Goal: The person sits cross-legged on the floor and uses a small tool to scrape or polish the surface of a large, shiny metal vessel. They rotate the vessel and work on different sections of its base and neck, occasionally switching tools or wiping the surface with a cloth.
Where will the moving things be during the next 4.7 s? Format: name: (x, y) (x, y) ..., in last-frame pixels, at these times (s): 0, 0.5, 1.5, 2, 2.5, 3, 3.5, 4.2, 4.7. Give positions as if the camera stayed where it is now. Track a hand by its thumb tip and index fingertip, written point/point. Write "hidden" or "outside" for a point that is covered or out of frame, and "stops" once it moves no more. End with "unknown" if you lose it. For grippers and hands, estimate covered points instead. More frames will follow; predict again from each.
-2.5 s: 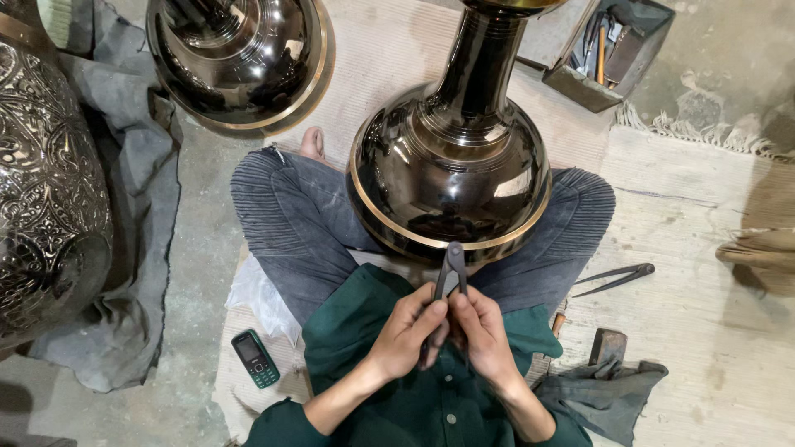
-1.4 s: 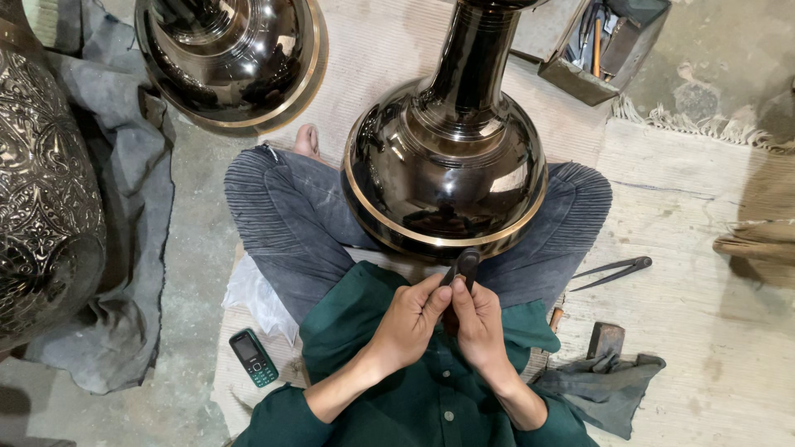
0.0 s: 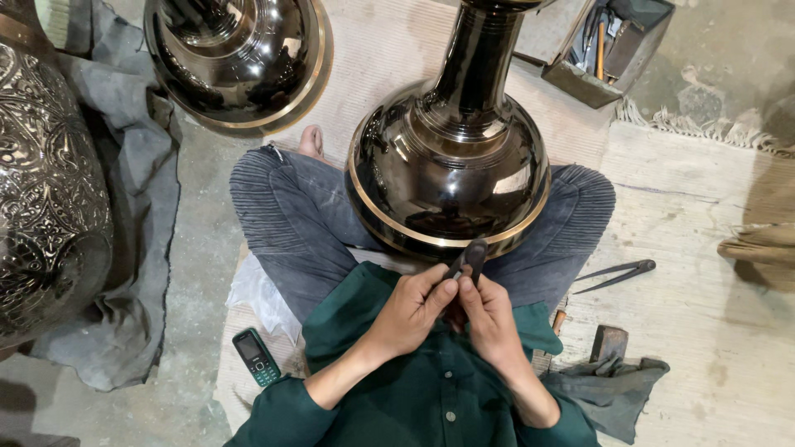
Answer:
glossy black metal vase with brass bands: (457, 139) (457, 139) (457, 139) (457, 139) (444, 145) stops
dark steel divider compass: (466, 271) (507, 326) (492, 316) stops
orange-handled scribing tool: (559, 320) (577, 321) (579, 219) (505, 165) (496, 161) (496, 165) (495, 167) (494, 172) (494, 177)
left hand: (456, 282)/(462, 290) (498, 326)/(482, 338) (506, 339)/(490, 316) (356, 227)/(341, 231) stops
right hand: (464, 280)/(448, 291) (581, 303)/(569, 307) (554, 224)/(605, 180) (472, 170)/(487, 141) (463, 166)/(470, 160) (461, 169)/(468, 168) (461, 168)/(468, 170) (458, 172)/(465, 174) (458, 178)/(464, 180)

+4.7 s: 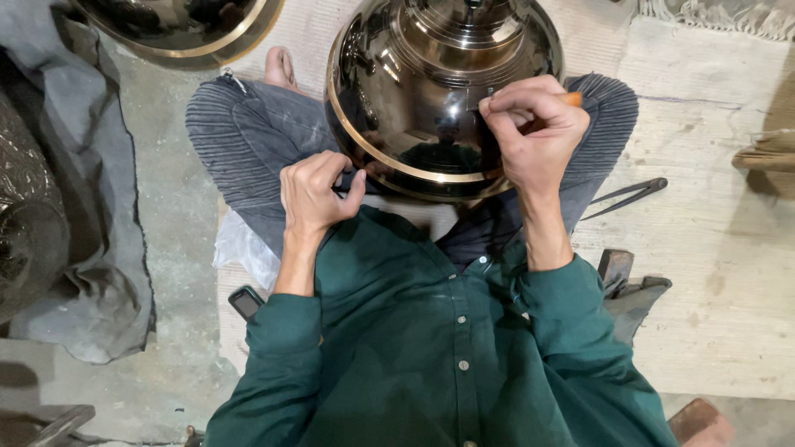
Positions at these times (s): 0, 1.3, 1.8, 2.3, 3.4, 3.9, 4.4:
glossy black metal vase with brass bands: (452, 62) (456, 54) (455, 57) (453, 58) (455, 56) (457, 53) (463, 43)
orange-handled scribing tool: (540, 101) (539, 123) (534, 132) (528, 145) (523, 159) (523, 161) (623, 158)
right hand: (485, 103)/(494, 106) (485, 121)/(495, 128) (481, 129)/(488, 137) (477, 138)/(484, 148) (479, 153)/(482, 164) (480, 155)/(481, 168) (577, 148)/(595, 146)

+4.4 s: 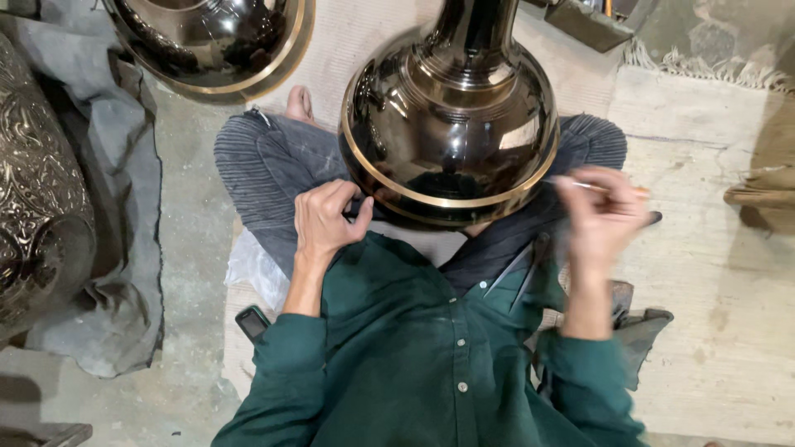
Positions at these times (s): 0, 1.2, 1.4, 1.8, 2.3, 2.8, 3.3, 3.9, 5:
dark steel divider compass: (522, 271) (563, 246) (586, 235) (562, 147) (499, 110) (518, 319) stops
left hand: (370, 197)/(354, 200) (425, 184)/(412, 178) (425, 181)/(412, 175) (449, 167)/(432, 157) (447, 185)/(444, 141) (362, 338)/(366, 302) (388, 350)/(387, 338) (381, 337)/(381, 329) (506, 352)/(505, 339)
right hand: (560, 180)/(575, 178) (556, 268)/(544, 255) (597, 238)/(585, 233) (572, 163)/(574, 135) (508, 137)/(509, 87) (554, 230)/(583, 215) (478, 320)/(484, 290) (481, 337)/(482, 333) (510, 357)/(509, 343)

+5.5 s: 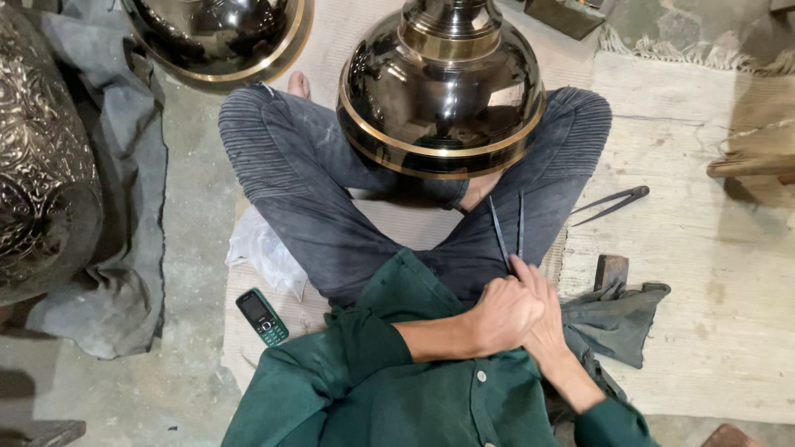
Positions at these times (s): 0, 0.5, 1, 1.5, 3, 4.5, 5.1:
small clear plastic packet with green contents: hidden hidden hidden (494, 303) (482, 240) (524, 233) (522, 238)
left hand: (528, 315)/(521, 309) (517, 306)/(514, 282) (508, 295)/(504, 280) (498, 266)/(494, 264) (481, 239)/(488, 232) (529, 247)/(537, 214) (517, 253)/(530, 230)
right hand: (501, 300)/(507, 274) (487, 293)/(491, 264) (508, 315)/(505, 297) (517, 314)/(510, 304) (527, 242)/(520, 251) (552, 240)/(562, 222) (555, 235)/(567, 226)

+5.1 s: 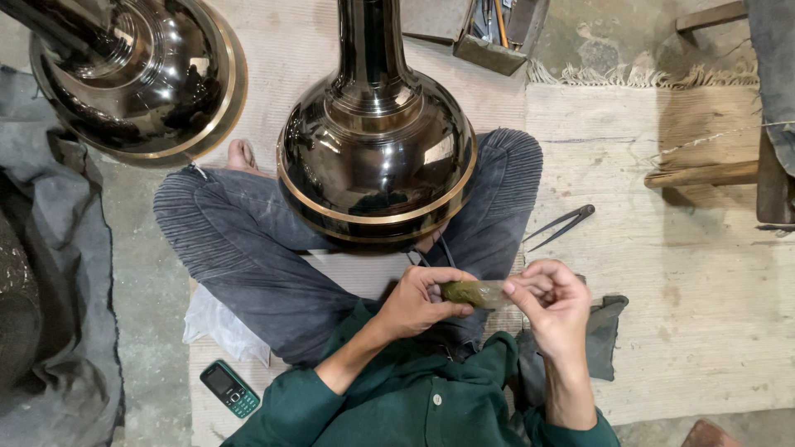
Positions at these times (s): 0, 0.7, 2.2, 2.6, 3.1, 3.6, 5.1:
small clear plastic packet with green contents: (475, 293) (474, 304) (438, 342) (432, 333) (424, 310) (393, 293) (377, 288)
left hand: (472, 310)/(481, 285) (478, 298)/(484, 277) (441, 328)/(436, 333) (430, 319)/(428, 330) (418, 307)/(423, 300) (403, 298)/(403, 281) (368, 277)/(376, 276)
right hand: (506, 285)/(515, 274) (490, 304)/(487, 290) (515, 357)/(514, 345) (513, 348)/(517, 319) (518, 342)/(539, 284) (415, 291)/(408, 278) (395, 327)/(398, 301)

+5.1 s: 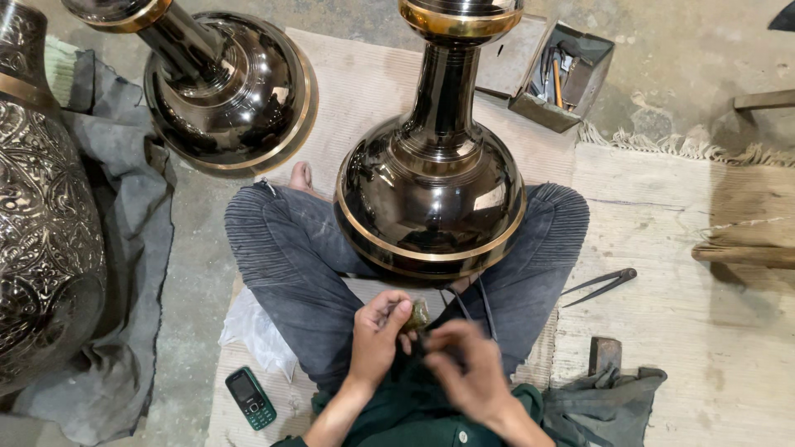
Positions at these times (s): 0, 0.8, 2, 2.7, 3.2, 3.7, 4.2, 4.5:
dark steel divider compass: (476, 308) (471, 319) (462, 164) (459, 152) (425, 139) (426, 139) (422, 146) (416, 144)
small clear plastic packet with green contents: (415, 315) (273, 360) (256, 349) stops
left hand: (408, 303)/(415, 304) (290, 363)/(270, 348) (417, 227)/(415, 190) (418, 229)/(417, 192) (414, 228)/(423, 187) stops
right hand: (428, 357)/(435, 332) (478, 343)/(487, 321) (475, 209)/(485, 171) (477, 196)/(484, 156) (452, 183)/(441, 151) (453, 182)/(441, 153) (453, 185)/(440, 156) (451, 180)/(433, 154)

